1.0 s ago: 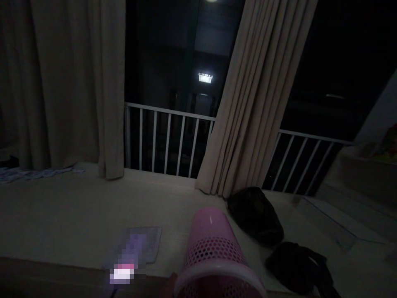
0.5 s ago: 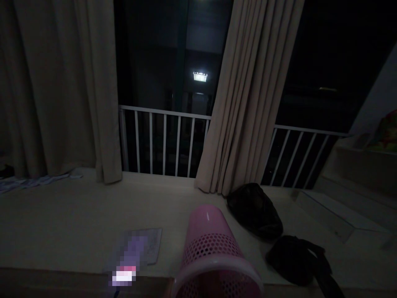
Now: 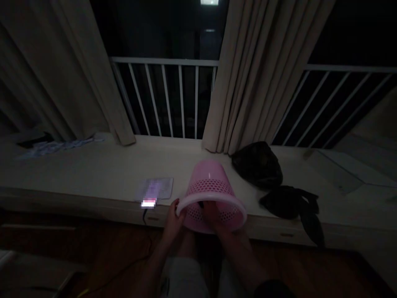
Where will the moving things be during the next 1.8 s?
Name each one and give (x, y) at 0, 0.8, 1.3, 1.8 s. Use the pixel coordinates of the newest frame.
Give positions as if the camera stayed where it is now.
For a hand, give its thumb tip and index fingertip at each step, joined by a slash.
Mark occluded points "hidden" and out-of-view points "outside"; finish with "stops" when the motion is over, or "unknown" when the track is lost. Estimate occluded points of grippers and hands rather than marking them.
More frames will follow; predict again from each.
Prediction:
pink plastic wastebasket: (210, 195) (218, 198) (219, 196) (223, 196)
small dark cleaning sponge: (202, 204) (214, 203) (217, 203) (217, 205)
left hand: (185, 209)/(181, 202) (196, 215)/(194, 210) (196, 214)/(195, 214) (200, 216)/(198, 215)
right hand: (206, 215)/(206, 205) (210, 211)/(212, 206) (213, 212)/(214, 205) (214, 213)/(214, 204)

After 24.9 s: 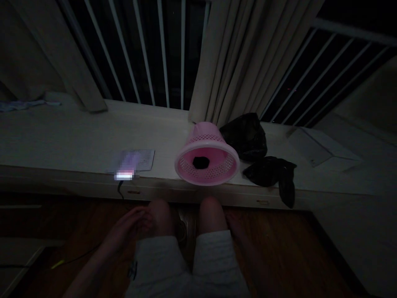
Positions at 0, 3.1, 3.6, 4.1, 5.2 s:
right hand: (213, 207)/(212, 208) (216, 194)/(218, 196) (206, 190)/(208, 192) unknown

